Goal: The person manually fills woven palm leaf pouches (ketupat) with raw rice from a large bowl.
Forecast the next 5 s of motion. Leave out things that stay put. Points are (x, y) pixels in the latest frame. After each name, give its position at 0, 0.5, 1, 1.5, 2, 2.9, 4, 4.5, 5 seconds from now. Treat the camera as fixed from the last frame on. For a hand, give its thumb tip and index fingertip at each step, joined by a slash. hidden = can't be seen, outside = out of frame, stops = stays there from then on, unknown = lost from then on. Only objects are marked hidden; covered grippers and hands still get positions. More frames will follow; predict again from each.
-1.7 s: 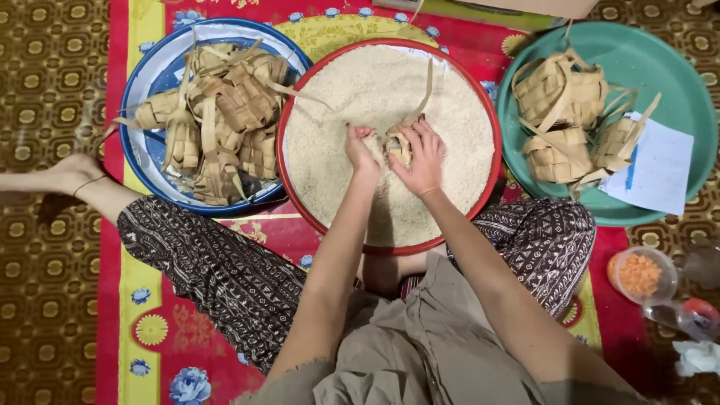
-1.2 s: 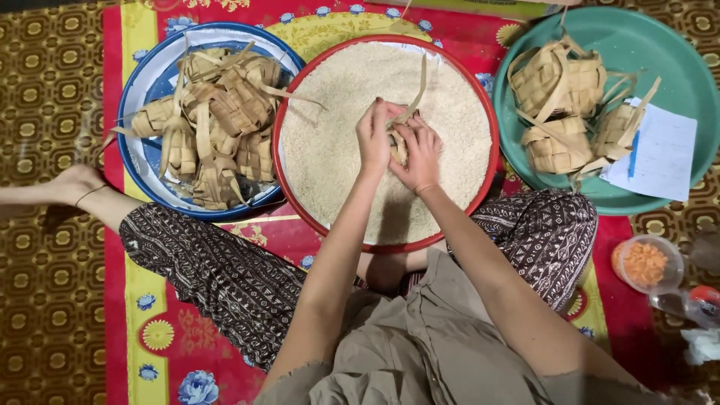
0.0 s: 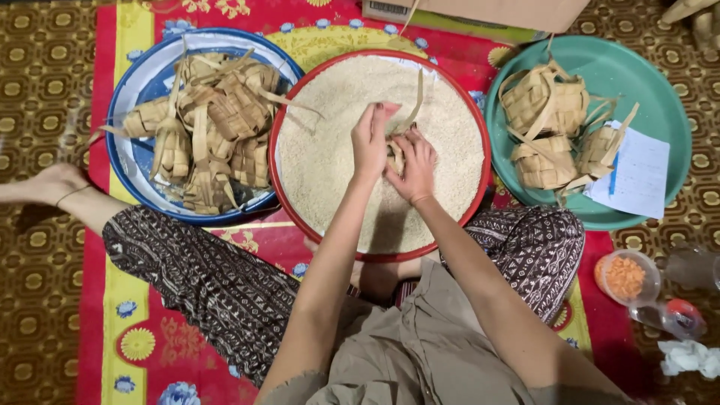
left hand: (382, 105)/(398, 110) (347, 136)/(358, 131) (364, 107)/(386, 123) (359, 129)/(365, 130) (349, 117)/(368, 121) (339, 147)/(351, 139) (365, 138)/(375, 135) (351, 114)/(373, 118) (392, 125)/(386, 101)

